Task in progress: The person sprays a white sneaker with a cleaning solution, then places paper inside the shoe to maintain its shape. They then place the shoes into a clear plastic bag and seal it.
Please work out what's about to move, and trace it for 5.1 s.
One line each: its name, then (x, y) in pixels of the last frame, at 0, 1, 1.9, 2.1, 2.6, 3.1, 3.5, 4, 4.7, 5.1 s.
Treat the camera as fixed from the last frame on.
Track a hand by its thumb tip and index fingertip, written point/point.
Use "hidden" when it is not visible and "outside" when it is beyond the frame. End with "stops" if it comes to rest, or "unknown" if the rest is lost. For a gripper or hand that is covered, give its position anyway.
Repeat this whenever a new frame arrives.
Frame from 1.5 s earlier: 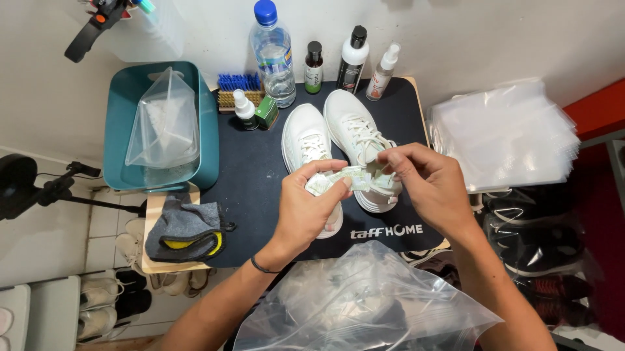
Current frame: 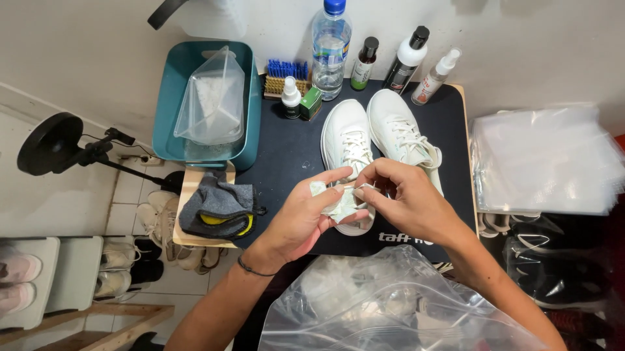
small bunch of white silica gel packets: (338, 202) (321, 194) (332, 190) (333, 189) (332, 191) (294, 187) (312, 189) (320, 199) (291, 137) (281, 153)
single white silica gel packet: hidden hidden hidden hidden hidden (356, 189) hidden hidden (360, 207) (360, 207)
single white silica gel packet: hidden hidden hidden hidden hidden hidden hidden (331, 177) (391, 185) (424, 189)
left hand: (344, 189)/(352, 169) (327, 182)/(341, 165) (320, 159)/(353, 156) (319, 159)/(352, 156) (320, 164)/(349, 154) (277, 158)/(311, 157) (297, 164)/(324, 157) (307, 171)/(333, 162) (288, 147)/(288, 131) (235, 335)/(312, 251)
right hand: (359, 195)/(355, 188) (355, 194)/(351, 180) (339, 200)/(337, 180) (340, 200)/(341, 179) (339, 200)/(349, 187) (363, 190)/(362, 184) (342, 188)/(330, 179) (334, 186)/(323, 168) (403, 181)/(399, 188) outside/(449, 270)

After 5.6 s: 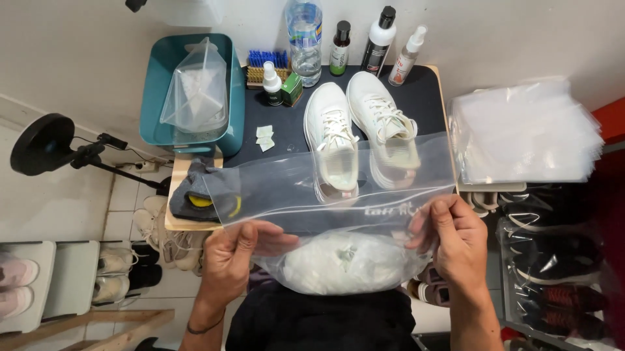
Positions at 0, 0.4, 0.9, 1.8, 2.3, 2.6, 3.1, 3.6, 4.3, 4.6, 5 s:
clear zip bag filled with silica gel packets: (337, 224) (334, 248) (339, 228) (344, 208) (341, 220) (346, 221) (350, 219) (348, 218) stops
left hand: (254, 227)/(282, 233) (235, 237)/(272, 257) (261, 191)/(280, 194) (266, 159)/(273, 166) (404, 163)/(402, 101) (426, 184)/(421, 143) (421, 163)/(412, 157) (421, 164)/(406, 162) (389, 164)/(373, 160) (387, 165)/(371, 163) (378, 164)/(363, 163)
right hand: (437, 204)/(426, 220) (436, 242)/(427, 258) (439, 182)/(418, 190) (443, 158)/(439, 161) (435, 162)/(424, 166) (437, 164)/(428, 173) (437, 160)/(432, 169) (431, 161)/(425, 168) (417, 159)/(412, 167) (413, 155)/(407, 167) (415, 154)/(409, 165)

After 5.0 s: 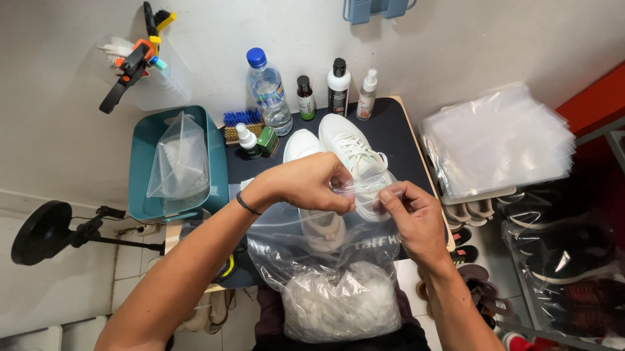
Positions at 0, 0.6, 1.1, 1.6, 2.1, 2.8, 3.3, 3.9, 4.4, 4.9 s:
clear zip bag filled with silica gel packets: (332, 261) (329, 257) (327, 258) (325, 258) (322, 258) (319, 264) (320, 265) (319, 266) (322, 267) (324, 271)
left hand: (348, 205)/(335, 206) (342, 204)/(326, 206) (333, 207)/(324, 208) (323, 210)/(316, 211) (310, 219)/(309, 217) (296, 229)/(290, 229) (293, 233)/(287, 232) (272, 231)/(268, 235) (263, 230)/(259, 234) (253, 234)/(249, 239)
right hand: (380, 191)/(377, 202) (379, 188)/(376, 200) (382, 187)/(381, 197) (388, 187)/(385, 197) (397, 188)/(394, 201) (406, 194)/(402, 204) (409, 193)/(406, 203) (406, 195)/(402, 201) (413, 197)/(409, 203) (417, 200)/(413, 207)

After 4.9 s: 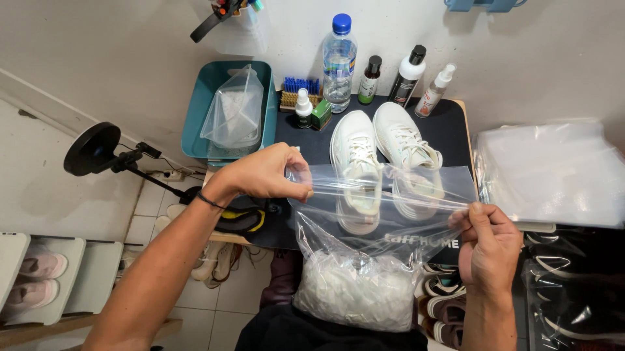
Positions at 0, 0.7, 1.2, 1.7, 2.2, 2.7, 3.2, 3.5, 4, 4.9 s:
clear zip bag filled with silica gel packets: (365, 248) (367, 243) (364, 243) (364, 244) (361, 265) (355, 303) (347, 290) (359, 274) stops
empty clear plastic zip bag: (552, 173) (552, 173) (552, 173) (552, 173) (552, 173) (552, 173) (552, 173) (552, 173) (552, 173) (572, 167)
left hand: (306, 194)/(300, 198) (298, 191)/(296, 196) (302, 187)/(300, 191) (314, 201)/(310, 186) (305, 238)/(297, 240) (321, 296)/(321, 286) (338, 255)/(316, 253) (454, 232)/(432, 225) (499, 148)/(509, 141) (523, 144)/(524, 144)
right hand: (474, 204)/(467, 211) (483, 208)/(474, 214) (489, 206)/(476, 214) (466, 230)/(463, 215) (467, 260)/(471, 257) (439, 295)/(427, 296) (530, 196)/(521, 208) (516, 173)/(534, 162) (552, 155)/(548, 152) (519, 167)/(535, 152)

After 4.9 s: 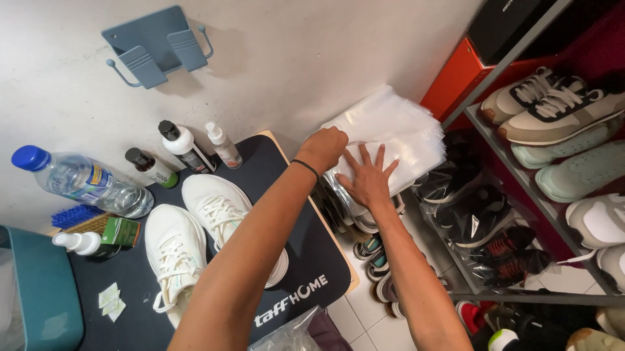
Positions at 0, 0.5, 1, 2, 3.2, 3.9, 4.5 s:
clear zip bag filled with silica gel packets: (291, 335) (291, 335) (291, 335) (291, 335) (291, 335) outside (378, 316)
empty clear plastic zip bag: (386, 139) (368, 143) (347, 147) (285, 196) (209, 248) stops
left hand: (332, 150)/(333, 149) (305, 112)/(303, 114) (290, 105)/(290, 109) (155, 212)/(150, 219) outside outside outside
right hand: (338, 175)/(345, 152) (338, 171)/(345, 151) (336, 171)/(346, 152) (313, 170)/(338, 123) (292, 319)/(294, 305) outside (526, 346)/(454, 290)

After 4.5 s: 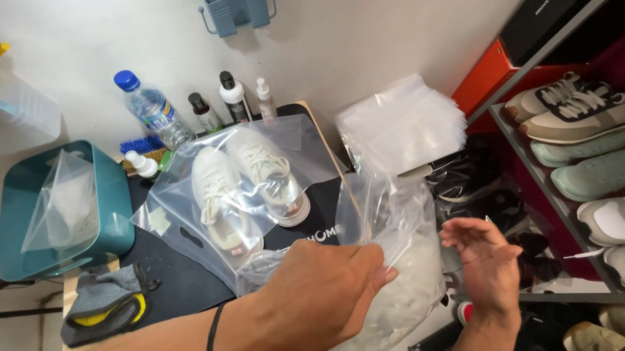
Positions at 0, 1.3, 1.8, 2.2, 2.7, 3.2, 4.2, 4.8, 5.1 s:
clear zip bag filled with silica gel packets: (386, 263) (410, 108) (405, 107) (403, 101) stops
empty clear plastic zip bag: (234, 190) (234, 190) (234, 190) (234, 190) (234, 190) (234, 190) (257, 210) (239, 209) (246, 209)
left hand: (387, 271)/(361, 275) (439, 51)/(414, 64) (402, 73)/(399, 55) (372, 82)/(367, 78) (156, 192)/(159, 197) (201, 276)/(177, 243) outside (222, 271)/(206, 292) (258, 258)/(233, 276)
right hand: (513, 254)/(459, 224) (434, 80)/(435, 113) (418, 98)/(443, 119) (397, 98)/(402, 104) (282, 192)/(276, 163) (262, 201)/(239, 201) (140, 144)/(158, 129) (274, 210)/(278, 215) (275, 211)/(280, 203)

